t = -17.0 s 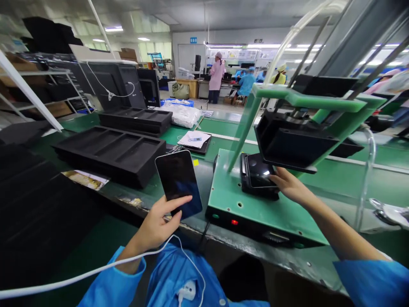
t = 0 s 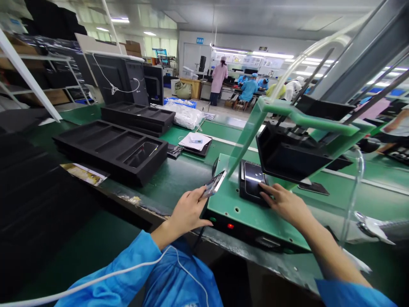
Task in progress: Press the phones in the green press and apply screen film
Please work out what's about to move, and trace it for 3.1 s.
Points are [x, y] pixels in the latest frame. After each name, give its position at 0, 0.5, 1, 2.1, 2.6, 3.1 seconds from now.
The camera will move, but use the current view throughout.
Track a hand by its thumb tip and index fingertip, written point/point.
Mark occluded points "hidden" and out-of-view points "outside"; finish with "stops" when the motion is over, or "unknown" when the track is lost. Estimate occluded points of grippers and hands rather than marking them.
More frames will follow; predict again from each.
black-screen smartphone: [214, 185] [198, 182] [245, 229] [262, 246] [252, 245] [248, 238]
left hand: [210, 225]/[210, 193] [216, 222]/[207, 187] [232, 219]/[219, 184] [230, 240]/[241, 245] [238, 212]/[239, 213] [235, 208]/[232, 211]
right hand: [263, 194]/[261, 186] [290, 246]/[293, 222] [263, 242]/[252, 230] [281, 251]/[271, 238] [272, 243]/[267, 238] [274, 240]/[266, 239]

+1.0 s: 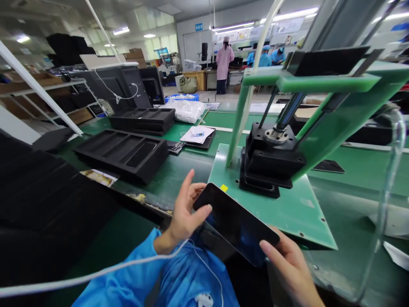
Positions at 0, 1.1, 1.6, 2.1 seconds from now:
black-screen smartphone: [235, 223] [250, 242] [239, 241] [234, 234]
left hand: [217, 214]/[207, 177] [211, 235]/[223, 240] [220, 205]/[222, 207] [217, 202]/[216, 205]
right hand: [257, 237]/[248, 224] [276, 249]/[267, 233] [265, 239]/[263, 234] [265, 236]/[258, 234]

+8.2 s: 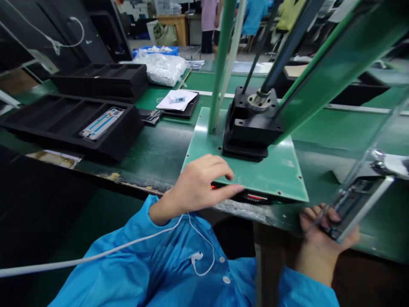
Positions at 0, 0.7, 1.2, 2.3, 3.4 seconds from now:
left hand: [248, 188]/[234, 183] [234, 184]/[235, 156] [237, 182]/[237, 155] stops

